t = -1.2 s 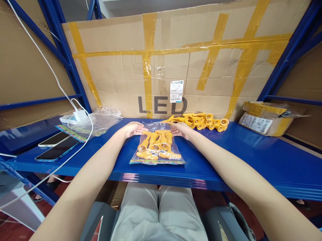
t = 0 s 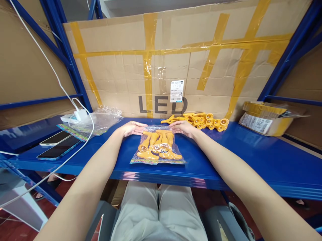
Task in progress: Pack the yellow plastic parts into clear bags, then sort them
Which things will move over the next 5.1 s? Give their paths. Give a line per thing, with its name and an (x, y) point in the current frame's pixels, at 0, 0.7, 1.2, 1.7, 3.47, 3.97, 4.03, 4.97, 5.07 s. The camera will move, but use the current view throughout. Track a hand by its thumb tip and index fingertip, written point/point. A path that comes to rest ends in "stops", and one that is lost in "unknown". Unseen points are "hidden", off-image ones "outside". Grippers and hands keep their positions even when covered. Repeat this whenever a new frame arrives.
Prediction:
clear bag full of yellow parts: (157, 145) (152, 143) (156, 148) (159, 146) (229, 122) (234, 124) (233, 124) (231, 124) (230, 125)
left hand: (145, 130)/(147, 126) (141, 126)/(145, 128) (147, 125)/(151, 129) (148, 118)/(152, 119) (139, 122)/(142, 119) (139, 122)/(143, 119) (139, 122)/(143, 120) (126, 129)/(123, 124) (124, 129)/(121, 124)
right hand: (171, 129)/(170, 126) (170, 129)/(172, 133) (163, 133)/(164, 132) (164, 131)/(163, 130) (225, 121)/(249, 119) (219, 123)/(223, 122) (219, 122)/(222, 122) unknown

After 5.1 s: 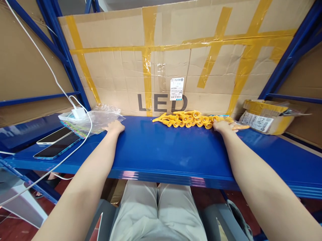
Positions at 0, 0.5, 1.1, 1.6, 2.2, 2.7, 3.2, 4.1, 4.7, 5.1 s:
clear bag with colorful header: (96, 122) (101, 124) (133, 120) (134, 121) (133, 121) (133, 122) (129, 123) (130, 122) (132, 126) (133, 128)
yellow plastic leg part: hidden hidden (164, 122) (164, 122) (164, 123) (163, 119) (160, 129) (160, 126) (161, 126) (157, 129)
left hand: (122, 128)/(120, 122) (122, 124)/(123, 123) (135, 129)/(142, 126) (143, 127)/(146, 129) (142, 127)/(143, 130) (141, 126)/(142, 128) (148, 129)/(142, 128) (144, 127)/(144, 128) (151, 127)/(150, 128) (148, 123)/(147, 125)
right hand: (214, 121)/(217, 123) (215, 121)/(218, 123) (195, 109)/(193, 101) (168, 127)/(167, 123) (169, 126)/(171, 123) (168, 124)/(170, 120) (166, 131)/(168, 129) (166, 128)/(167, 125) (163, 128)/(164, 126) (162, 132)/(162, 130)

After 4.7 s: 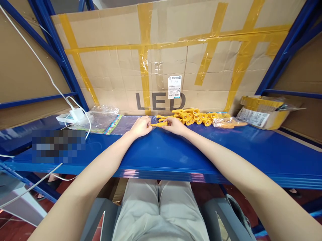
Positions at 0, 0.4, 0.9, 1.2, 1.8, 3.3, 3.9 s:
clear bag with colorful header: (131, 125) (132, 128) (136, 126) (141, 114) (148, 125) (143, 127) (143, 127)
yellow plastic leg part: (159, 125) (156, 127) (154, 126) (153, 118) (151, 129) (133, 131) (135, 131)
right hand: (162, 127)/(162, 124) (161, 130)/(161, 128) (160, 128)/(159, 126) (160, 122)/(159, 118) (158, 133)/(157, 129) (165, 119)/(163, 120) (171, 124)/(172, 122)

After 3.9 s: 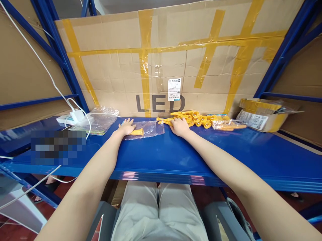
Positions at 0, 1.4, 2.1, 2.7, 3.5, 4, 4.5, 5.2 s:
clear bag with colorful header: (142, 129) (142, 130) (147, 133) (151, 132) (151, 132) (151, 133) (154, 133) (147, 130)
yellow plastic leg part: (135, 133) (135, 133) (140, 135) (142, 136) (143, 137) (143, 137) (147, 136) (137, 133)
yellow plastic leg part: (167, 123) (167, 127) (160, 128) (156, 130) (151, 128) (150, 128) (151, 128) (141, 126)
left hand: (135, 124)/(133, 119) (136, 125)/(133, 122) (142, 125)/(139, 123) (145, 124)/(143, 123) (142, 116)/(147, 120) (143, 115)/(149, 121) (150, 124)/(148, 123) unknown
right hand: (170, 126)/(172, 124) (174, 130)/(169, 126) (165, 130)/(162, 126) (161, 121)/(163, 129) (158, 131)/(154, 128) (156, 131)/(155, 126) (156, 132)/(153, 125) (171, 127)/(169, 125)

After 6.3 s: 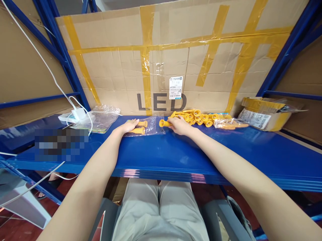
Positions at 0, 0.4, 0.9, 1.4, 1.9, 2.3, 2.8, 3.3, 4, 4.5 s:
clear bag with colorful header: (144, 127) (148, 128) (152, 130) stops
yellow plastic leg part: (137, 131) (141, 132) (145, 133) (145, 133) (144, 133) (144, 133) (144, 133) (146, 134) stops
yellow plastic leg part: (142, 124) (146, 125) (150, 126) (150, 127) (146, 126) (146, 126) (146, 126) hidden hidden hidden
yellow plastic leg part: (167, 124) (166, 129) (164, 125) (163, 125) (155, 125) stops
right hand: (170, 126)/(167, 125) (168, 130)/(168, 130) (168, 126)/(167, 126) (167, 126)/(167, 126) (167, 128)/(160, 125) (167, 129)/(164, 130) (165, 130)/(161, 130) (157, 132)/(155, 136) (152, 134)/(156, 137) (156, 133)/(157, 133)

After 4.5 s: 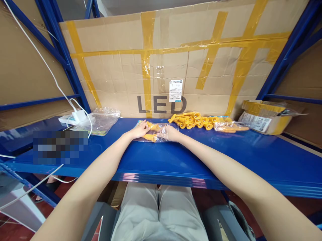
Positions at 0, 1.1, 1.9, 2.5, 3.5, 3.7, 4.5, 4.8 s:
clear bag with colorful header: (153, 132) (145, 127) (147, 128) (148, 129) (148, 131) (148, 131) stops
yellow plastic leg part: (148, 137) (140, 133) (140, 133) (140, 133) (141, 135) (141, 135) (139, 134) (139, 134)
yellow plastic leg part: (153, 127) (146, 125) (146, 125) (146, 125) (148, 126) (148, 126) (144, 126) (144, 126)
yellow plastic leg part: (176, 120) (175, 121) (175, 119) (170, 130) (157, 133) (151, 132) (145, 130) (145, 130)
yellow plastic leg part: hidden hidden hidden hidden (182, 126) (182, 126) (176, 124) (174, 125)
left hand: (151, 128)/(147, 131) (139, 125)/(138, 128) (144, 127)/(139, 128) (145, 127)/(141, 129) (145, 121)/(144, 124) (146, 121)/(144, 123) (138, 123)/(139, 122) (137, 123)/(140, 122)
right hand: (156, 135)/(157, 136) (175, 125)/(178, 122) (170, 113)/(171, 106) (172, 132)/(172, 130) (168, 134)/(165, 132) (163, 134)/(163, 134) (180, 127)/(178, 127) (175, 128)/(175, 123)

